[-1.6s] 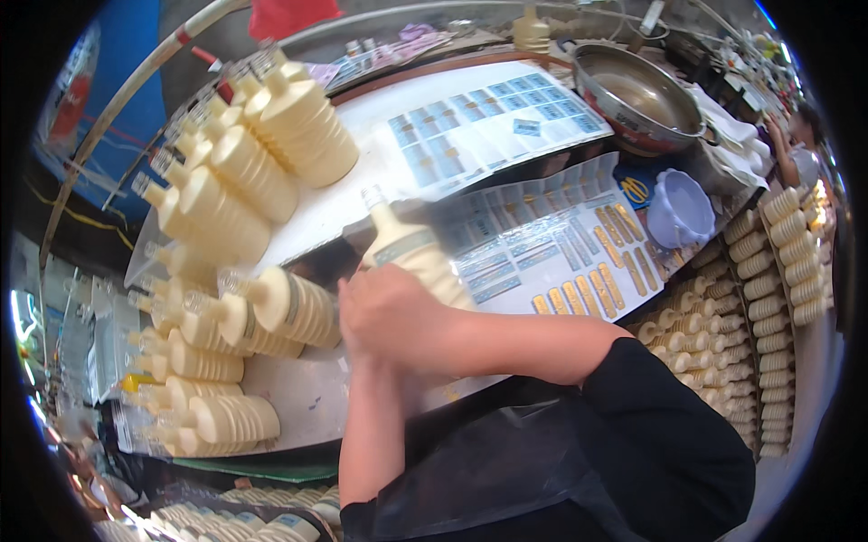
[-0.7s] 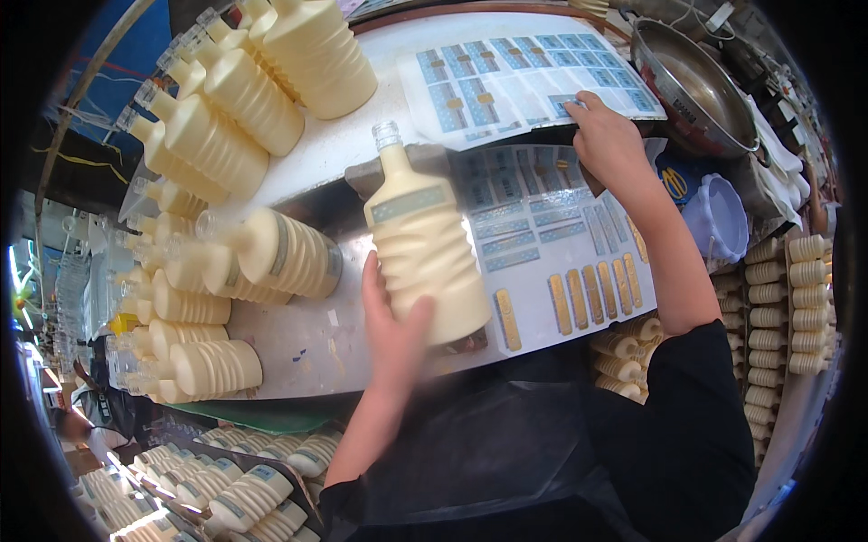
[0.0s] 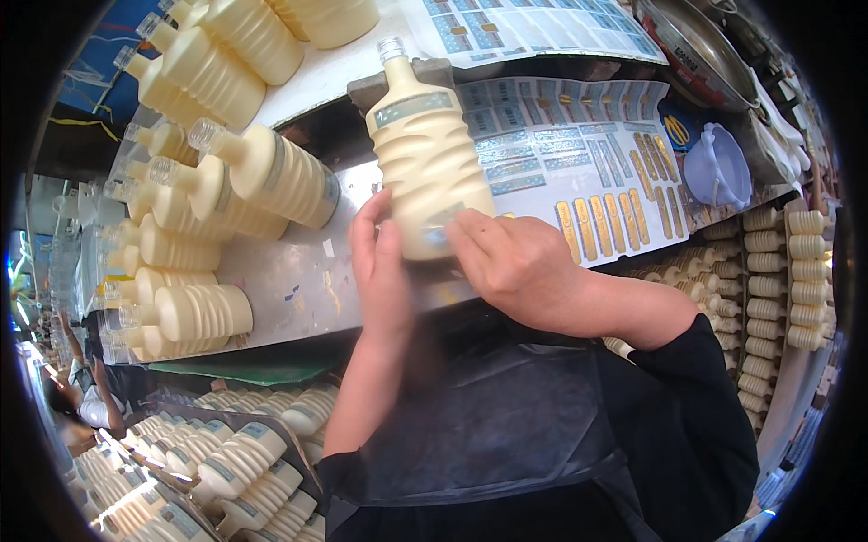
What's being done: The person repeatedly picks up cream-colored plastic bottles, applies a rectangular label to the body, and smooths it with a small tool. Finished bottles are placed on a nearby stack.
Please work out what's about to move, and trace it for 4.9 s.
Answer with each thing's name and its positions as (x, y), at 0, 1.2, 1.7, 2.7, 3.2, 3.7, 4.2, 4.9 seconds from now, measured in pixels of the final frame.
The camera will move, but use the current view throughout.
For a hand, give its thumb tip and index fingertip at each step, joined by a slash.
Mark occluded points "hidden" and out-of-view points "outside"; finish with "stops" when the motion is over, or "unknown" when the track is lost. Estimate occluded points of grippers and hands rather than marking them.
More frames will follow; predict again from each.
flat brown scraper: hidden (509, 276) (522, 267) (511, 275) (512, 234) (443, 255) (478, 208) (445, 232)
left hand: (397, 221)/(387, 190) (435, 228)/(386, 193) (419, 232)/(381, 192) (444, 238)/(388, 194) (452, 239)/(388, 192) (420, 233)/(388, 193) (442, 223)/(387, 189) (406, 212)/(390, 188)
right hand: (481, 262)/(462, 225) (460, 222)/(487, 180) (470, 208)/(479, 178) (462, 224)/(484, 187) (487, 180)/(484, 173) (474, 264)/(462, 254) (489, 216)/(491, 179) (462, 261)/(450, 248)

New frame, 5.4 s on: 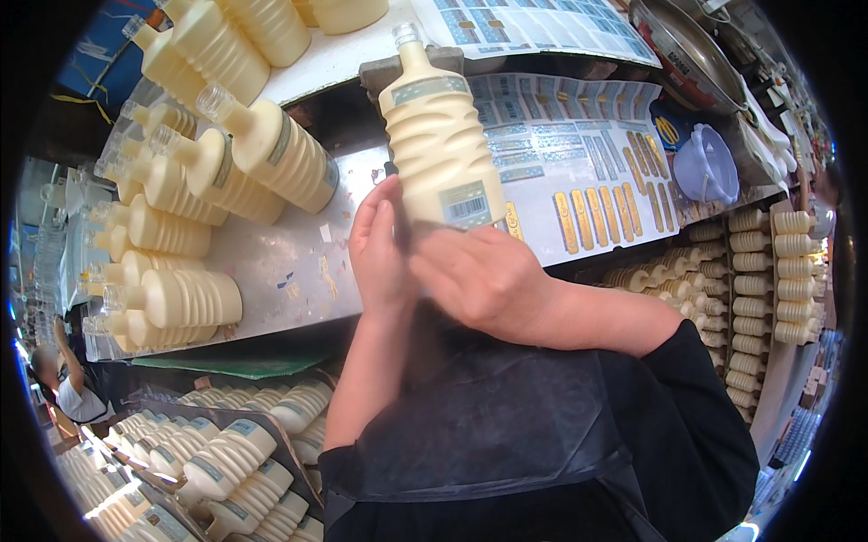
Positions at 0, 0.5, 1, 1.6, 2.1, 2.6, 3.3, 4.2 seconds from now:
cream ribbed bottle: (441, 149) (429, 148) (425, 148) (435, 147) (437, 152) (436, 167) (425, 162) (226, 265)
flat brown scraper: (467, 216) (477, 222) (478, 199) (504, 183) (469, 133) (431, 86) hidden (533, 137)
blue barcode label: (465, 206) (455, 210) (444, 214) (458, 210) (460, 211) (456, 217) (456, 232) hidden
left hand: (383, 200)/(395, 177) (439, 198)/(387, 174) (405, 192)/(390, 170) (431, 212)/(396, 180) (369, 210)/(393, 182) (391, 94)/(382, 97) (353, 90)/(383, 83) (171, 229)/(163, 253)
right hand: (449, 273)/(425, 254) (484, 211)/(495, 183) (478, 202)/(488, 172) (512, 195)/(512, 176) (436, 284)/(432, 275) (451, 87)/(443, 62) (429, 151)/(413, 125) (543, 124)/(532, 100)

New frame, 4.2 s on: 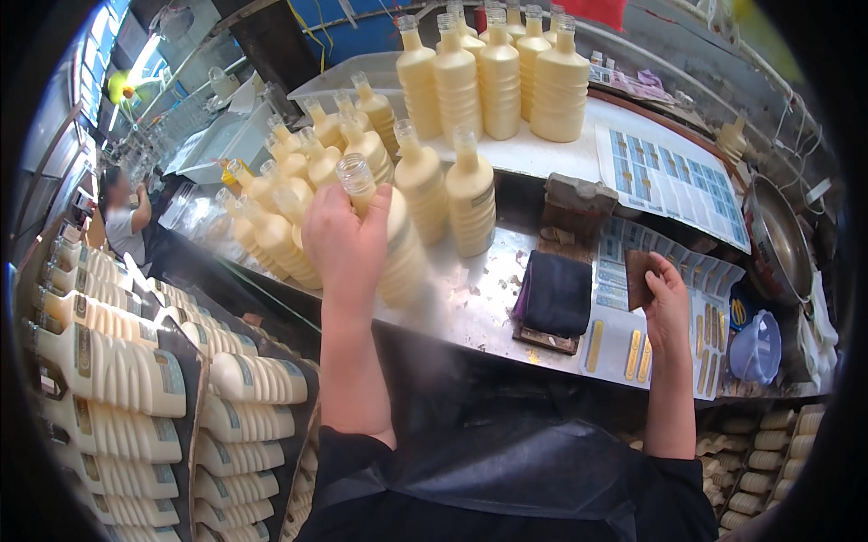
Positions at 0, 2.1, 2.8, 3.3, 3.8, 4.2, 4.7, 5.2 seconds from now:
cream ribbed bottle: (389, 244) (374, 194) (382, 192) stops
cream ribbed bottle: hidden (689, 164) (597, 263) (570, 256) stops
flat brown scraper: (637, 279) (794, 161) (634, 229) (604, 322) (597, 410) (616, 373) (605, 402) (608, 424)
blue patterned strip label: (618, 302) (618, 302) (618, 302) (618, 302) (618, 302) (612, 301) (605, 324) (605, 360)
left hand: (386, 191)/(361, 201) (371, 148)/(348, 160) (593, 294)/(572, 232) (571, 260)/(545, 219) (570, 254)/(546, 217) (560, 260)/(537, 223) (561, 266)/(533, 229) (575, 322)/(580, 302)

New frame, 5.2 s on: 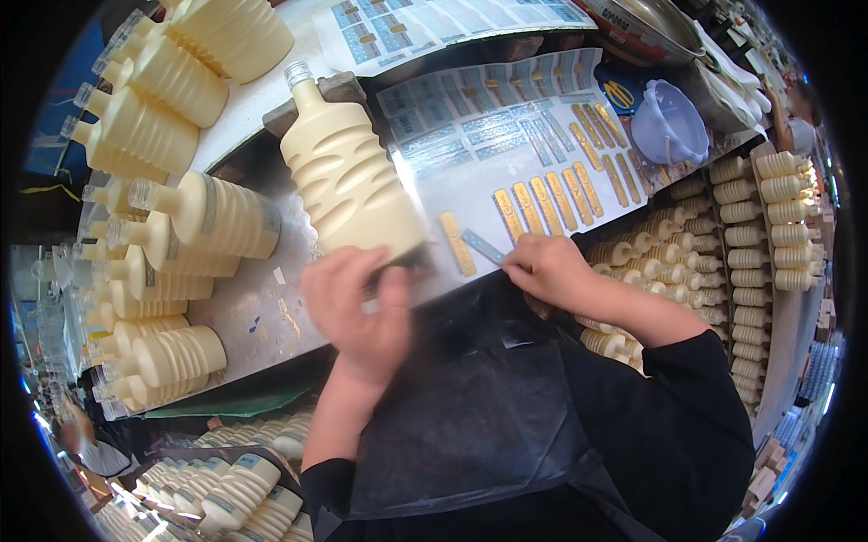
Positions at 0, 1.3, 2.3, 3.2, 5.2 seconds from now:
flat brown scraper: (538, 305) (422, 208) (411, 171) (419, 170) (409, 185)
blue patterned strip label: (484, 248) (329, 160) (332, 141) (337, 143) (336, 151)
left hand: (395, 265)/(378, 244) (310, 176)/(309, 166) (296, 154)/(297, 147) (275, 145)/(312, 134) (290, 156)/(316, 144)
right hand: (509, 269)/(506, 258) (355, 154)/(361, 164) (359, 121)/(374, 124) (358, 112)/(372, 111) (359, 119)/(350, 123)

